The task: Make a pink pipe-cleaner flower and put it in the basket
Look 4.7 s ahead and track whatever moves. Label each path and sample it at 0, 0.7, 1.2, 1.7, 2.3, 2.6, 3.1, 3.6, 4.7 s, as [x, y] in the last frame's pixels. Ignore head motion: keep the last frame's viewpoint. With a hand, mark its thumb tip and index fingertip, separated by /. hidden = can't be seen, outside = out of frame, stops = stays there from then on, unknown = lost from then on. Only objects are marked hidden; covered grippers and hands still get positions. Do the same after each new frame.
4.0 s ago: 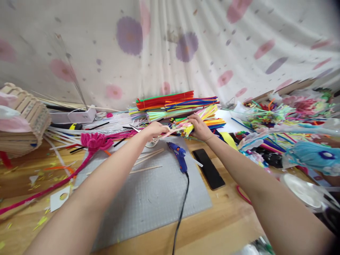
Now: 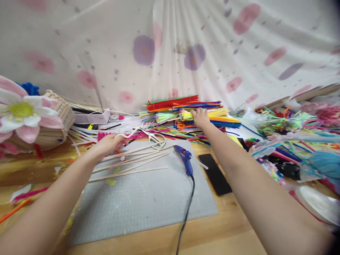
bunch of straight peach pipe cleaners: [133, 161] [133, 161] [133, 161] [133, 161] [133, 161] [133, 161] [133, 161] [126, 192] [123, 170]
bent peach pipe cleaner: [111, 142] [134, 130] [140, 141] [140, 153] [139, 152] [136, 154] [121, 171] [95, 174] [42, 182]
blue hot glue gun: [185, 157] [185, 157] [185, 157] [185, 157] [193, 156] [193, 151] [192, 158] stops
right hand: [194, 118]/[191, 111] [195, 128]/[195, 115] [186, 132]/[181, 121] [191, 145]/[187, 141] [190, 163]/[190, 162] [190, 158]/[190, 155] [177, 176]/[175, 170] [157, 166]/[155, 163] [163, 161]/[160, 161]

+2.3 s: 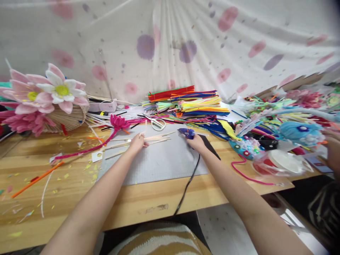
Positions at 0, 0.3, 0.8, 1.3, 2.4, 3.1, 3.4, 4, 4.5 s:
bunch of straight peach pipe cleaners: [149, 140] [149, 140] [149, 140] [140, 144] [143, 113] [159, 108] [181, 102] [138, 118] [120, 133]
bent peach pipe cleaner: [143, 131] [141, 132] [130, 140] [112, 139] [77, 142] [106, 138] [108, 137] [110, 137] [114, 140]
left hand: [143, 134]/[145, 134] [140, 134]/[143, 134] [135, 139]/[139, 143] [116, 139]/[124, 145] [85, 141]/[95, 145] [110, 139]/[118, 144] [112, 138]/[120, 144] [114, 139]/[121, 144] [121, 141]/[126, 143]
right hand: [186, 139]/[185, 139] [185, 136]/[185, 134] [174, 148]/[173, 143] [158, 141]/[156, 140] [162, 132]/[161, 133] [161, 129]/[163, 129] [160, 124]/[162, 124] [157, 135]/[158, 136] [151, 136]/[150, 136]

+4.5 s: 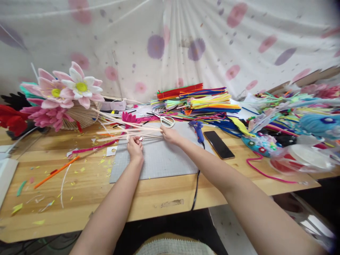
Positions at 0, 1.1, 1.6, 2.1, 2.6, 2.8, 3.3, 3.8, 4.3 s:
bunch of straight peach pipe cleaners: [131, 130] [78, 150] [42, 196] [74, 161] [74, 161] [74, 161] [74, 161] [74, 161] hidden
bent peach pipe cleaner: [127, 135] [103, 122] [106, 127] [109, 133] [156, 130] [158, 134] [159, 129] [160, 129] [158, 130]
small pale pink flower piece: [141, 139] [141, 139] [141, 139] [141, 139] [141, 139] [141, 139] [141, 139] [145, 134] [154, 140]
left hand: [134, 136]/[138, 138] [131, 134]/[134, 133] [138, 141]/[139, 137] [127, 131]/[132, 130] [160, 143]/[160, 145] [152, 136]/[153, 138] [145, 140]/[143, 139] [151, 134]/[142, 130] [155, 132]/[150, 131]
right hand: [162, 132]/[160, 132] [126, 138]/[121, 140] [76, 166]/[69, 171] [111, 133]/[110, 131] [154, 136]/[155, 139] [162, 126]/[163, 130] [162, 131]/[163, 126] [156, 135]/[160, 125] [155, 137]/[156, 128]

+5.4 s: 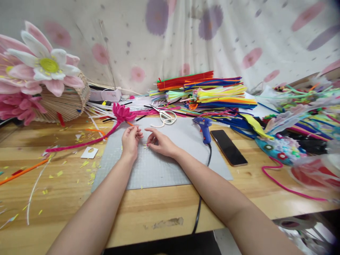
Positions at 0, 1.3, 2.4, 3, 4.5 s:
white-handled scissors: [165, 115] [165, 115] [165, 115] [163, 113] [169, 134]
small pale pink flower piece: [145, 146] [156, 132] [143, 132] [136, 129] [145, 133]
left hand: [138, 127]/[137, 127] [156, 136]/[148, 128] [147, 131]/[136, 127] [138, 129]/[131, 127] [148, 134]/[141, 125]
right hand: [150, 145]/[144, 131] [158, 130]/[159, 122] [163, 125]/[163, 121] [163, 118]/[161, 116] [167, 141]/[173, 137]

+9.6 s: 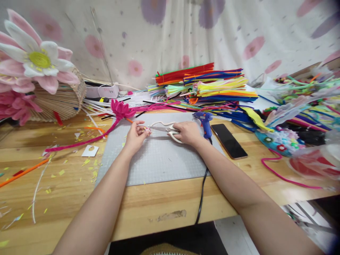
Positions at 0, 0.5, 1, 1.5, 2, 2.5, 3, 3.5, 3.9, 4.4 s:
white-handled scissors: [169, 130] [172, 124] [173, 122] [172, 123] [176, 124] [176, 124] [172, 124] [175, 118] [170, 129] [169, 129]
small pale pink flower piece: [148, 131] [149, 130] [147, 133] [151, 132] [159, 132] [159, 132] [151, 128] [148, 128] stops
left hand: [150, 131]/[144, 123] [152, 131]/[146, 122] [149, 128]/[141, 122] [151, 129]/[141, 121] [159, 131]/[152, 124] [160, 134]/[151, 123] [153, 129]/[145, 123] stops
right hand: [170, 134]/[175, 132] [173, 128]/[177, 125] [175, 127]/[178, 121] [170, 126]/[171, 122] [158, 135]/[161, 124] [159, 136]/[161, 124] [177, 125]/[175, 122] [177, 124]/[178, 121] [169, 133]/[173, 128] [169, 133]/[173, 128]

